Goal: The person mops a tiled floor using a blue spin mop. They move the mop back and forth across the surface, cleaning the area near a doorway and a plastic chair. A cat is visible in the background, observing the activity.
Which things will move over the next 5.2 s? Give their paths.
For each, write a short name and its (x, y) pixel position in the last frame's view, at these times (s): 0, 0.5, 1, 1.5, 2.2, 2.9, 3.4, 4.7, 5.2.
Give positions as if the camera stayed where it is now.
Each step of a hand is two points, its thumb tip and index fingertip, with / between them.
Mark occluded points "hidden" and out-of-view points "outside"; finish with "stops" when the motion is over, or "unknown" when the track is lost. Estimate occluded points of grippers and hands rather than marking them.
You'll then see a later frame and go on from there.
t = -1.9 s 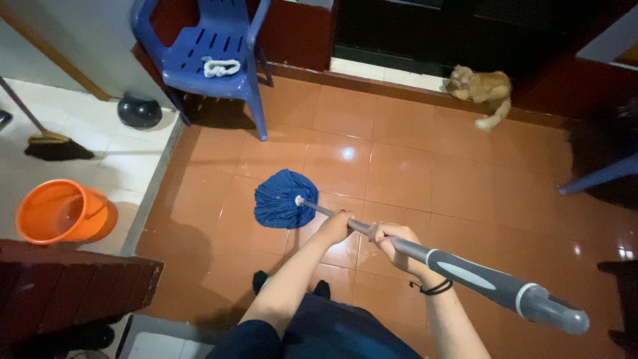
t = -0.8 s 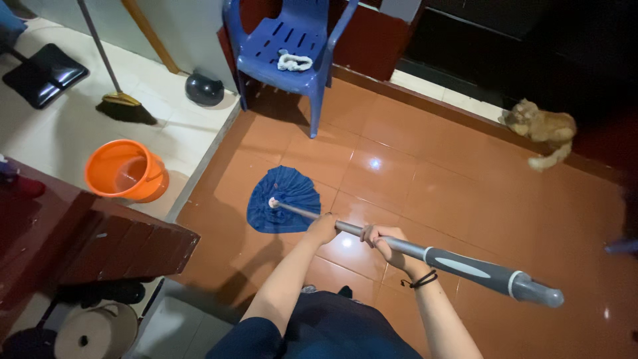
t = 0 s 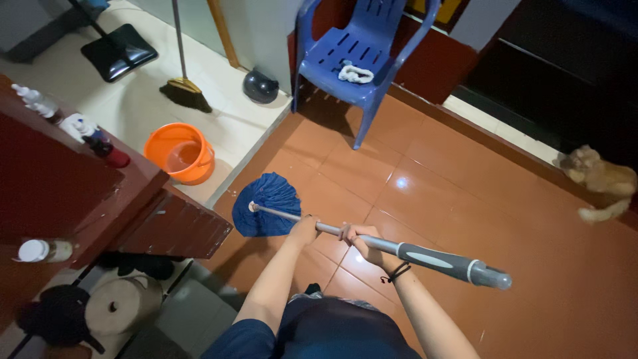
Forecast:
blue spin mop with grey handle: (330, 229) (300, 222) (301, 223) (328, 240) (400, 269) (472, 308) (474, 312) (390, 270) (350, 256)
left hand: (320, 227)/(319, 225) (294, 221)/(292, 220) (295, 220)/(294, 217) (322, 233)/(321, 228) (384, 260)/(383, 259) (445, 296)/(447, 287) (446, 301)/(446, 292) (373, 262)/(372, 258) (338, 249)/(337, 247)
right hand: (351, 237)/(355, 244) (316, 227)/(323, 233) (319, 227)/(321, 235) (350, 251)/(351, 258) (433, 289)/(433, 296) (530, 345)/(530, 353) (525, 351)/(530, 358) (423, 290)/(424, 297) (374, 273)/(376, 280)

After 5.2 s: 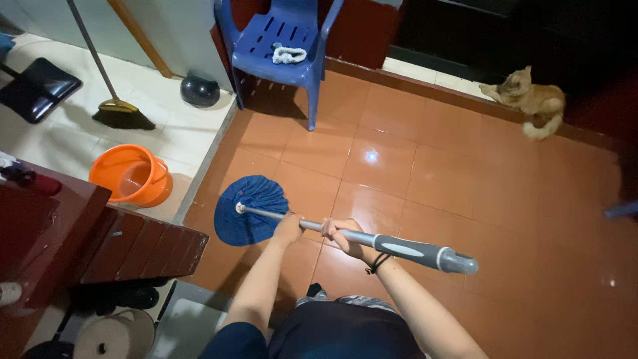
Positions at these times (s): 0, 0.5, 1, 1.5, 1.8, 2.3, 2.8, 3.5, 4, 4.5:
blue spin mop with grey handle: (312, 226) (314, 233) (342, 237) (400, 245) (435, 251) (485, 265) (498, 270) (467, 262) (413, 247) (357, 240)
left hand: (304, 224)/(303, 223) (307, 228)/(307, 228) (333, 232)/(332, 233) (384, 238)/(383, 239) (413, 245)/(411, 245) (460, 260)/(458, 260) (471, 265)/(469, 261) (443, 258)/(442, 247) (393, 244)/(391, 241) (342, 240)/(340, 237)
right hand: (331, 233)/(335, 238) (333, 242)/(335, 248) (366, 247)/(368, 252) (433, 259)/(434, 265) (477, 268)/(477, 273) (536, 285)/(538, 292) (555, 293)/(555, 300) (522, 280)/(524, 286) (457, 258)/(460, 266) (387, 244)/(391, 252)

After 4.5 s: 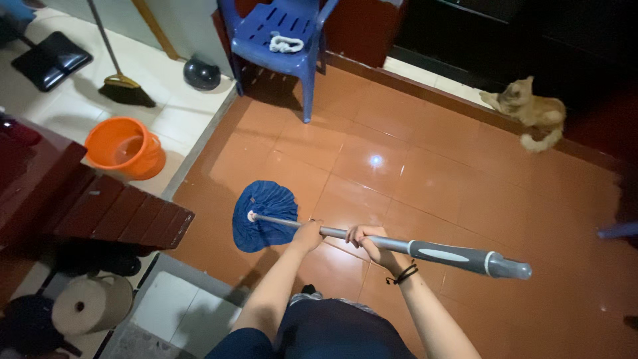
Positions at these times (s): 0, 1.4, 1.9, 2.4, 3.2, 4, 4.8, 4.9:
blue spin mop with grey handle: (335, 232) (330, 237) (378, 259) (417, 292) (419, 350) outside outside outside
left hand: (323, 232)/(322, 229) (321, 234)/(319, 233) (365, 251)/(363, 250) (399, 278)/(398, 276) (403, 319)/(402, 315) (381, 342)/(378, 338) (312, 340)/(311, 337) (303, 339)/(301, 335)
right hand: (360, 237)/(363, 246) (354, 241)/(357, 252) (409, 279)/(410, 287) (453, 332)/(455, 340) outside outside outside outside

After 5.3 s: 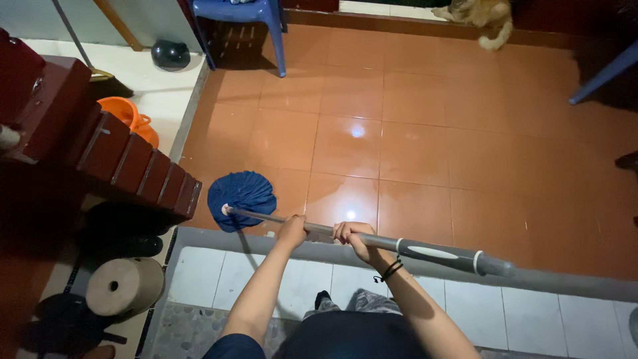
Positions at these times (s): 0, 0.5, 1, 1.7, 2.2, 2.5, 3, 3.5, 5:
blue spin mop with grey handle: (319, 229) (342, 241) (399, 249) (483, 265) (505, 266) (486, 258) (441, 243) (390, 242) (484, 272)
left hand: (305, 230)/(305, 226) (324, 238)/(323, 233) (378, 241)/(377, 239) (452, 253)/(450, 251) (473, 256)/(469, 252) (455, 251)/(452, 247) (414, 240)/(412, 235) (368, 236)/(366, 234) (449, 261)/(449, 258)
right hand: (345, 232)/(349, 243) (375, 250)/(376, 258) (444, 266)/(448, 275) (549, 295)/(551, 304) (576, 297)/(578, 306) (550, 282)/(554, 292) (495, 259)/(495, 268) (433, 252)/(433, 261) (556, 301)/(561, 310)

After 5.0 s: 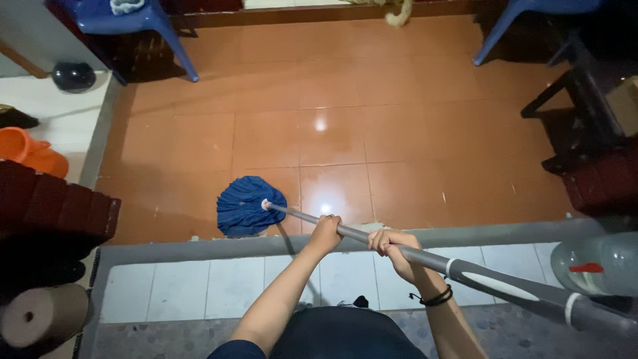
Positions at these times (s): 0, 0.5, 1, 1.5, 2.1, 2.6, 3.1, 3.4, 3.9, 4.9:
blue spin mop with grey handle: (353, 233) (394, 238) (399, 233) (392, 224) (364, 214) (318, 220) (322, 225) (343, 229) (388, 236) (443, 243)
left hand: (341, 230)/(340, 227) (379, 233)/(378, 231) (384, 227)/(382, 226) (377, 224)/(374, 221) (352, 217)/(348, 214) (306, 222)/(303, 220) (309, 225)/(307, 222) (328, 230)/(328, 228) (368, 234)/(367, 230) (418, 238)/(417, 236)
right hand: (386, 247)/(389, 255) (435, 259)/(438, 267) (439, 249)/(445, 257) (429, 235)/(432, 244) (397, 218)/(397, 229) (344, 222)/(347, 228) (350, 226)/(352, 233) (378, 234)/(378, 243) (429, 246)/(435, 254) (494, 261)/(499, 271)

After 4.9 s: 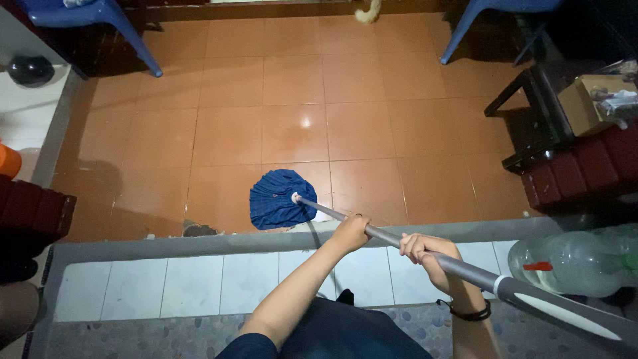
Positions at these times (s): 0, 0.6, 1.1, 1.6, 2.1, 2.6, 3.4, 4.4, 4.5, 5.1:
blue spin mop with grey handle: (384, 236) (342, 227) (302, 221) (286, 223) (313, 227) (374, 221) (448, 210) (405, 193) (395, 190) (359, 181)
left hand: (368, 232)/(367, 230) (332, 225)/(329, 222) (293, 221)/(292, 219) (279, 221)/(278, 218) (301, 225)/(303, 223) (356, 219)/(355, 218) (427, 213)/(422, 210) (389, 199)/(383, 198) (380, 198)/(373, 197) (348, 191)/(341, 188)
right hand: (420, 254)/(423, 264) (371, 235)/(373, 245) (324, 229)/(328, 236) (304, 231)/(306, 240) (340, 236)/(341, 243) (413, 227)/(416, 236) (504, 210)/(509, 221) (454, 181)/(453, 193) (444, 179)/(445, 188) (396, 166)/(399, 175)

